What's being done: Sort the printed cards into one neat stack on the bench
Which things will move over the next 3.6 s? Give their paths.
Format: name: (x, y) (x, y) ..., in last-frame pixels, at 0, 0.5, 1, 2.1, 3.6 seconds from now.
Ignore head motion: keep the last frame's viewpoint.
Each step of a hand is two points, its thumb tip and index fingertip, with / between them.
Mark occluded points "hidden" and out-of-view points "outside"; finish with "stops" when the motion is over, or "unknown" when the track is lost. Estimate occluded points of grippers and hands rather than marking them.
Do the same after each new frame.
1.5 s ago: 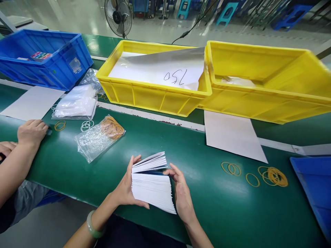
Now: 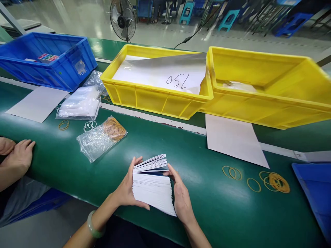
left hand: (148, 216)/(133, 158) (148, 216)/(133, 158) (149, 215)/(133, 158) (147, 213)/(133, 158) (150, 206)/(137, 159)
right hand: (175, 182)/(167, 165) (178, 182)/(167, 174) (177, 181)/(167, 164) (174, 180)/(168, 161) (174, 167)/(167, 154)

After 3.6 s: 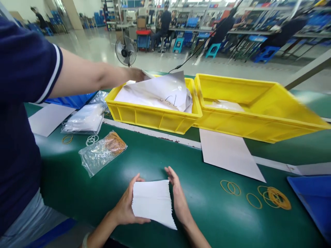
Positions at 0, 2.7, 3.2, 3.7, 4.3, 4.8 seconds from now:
stack of white printed cards: (153, 201) (161, 175) (161, 175) hidden hidden hidden
yellow plastic bin with clear bags: (248, 107) (248, 107) (288, 104) (285, 99) (300, 103) (309, 106)
left hand: (150, 223)/(137, 172) (124, 209)/(124, 195) unknown

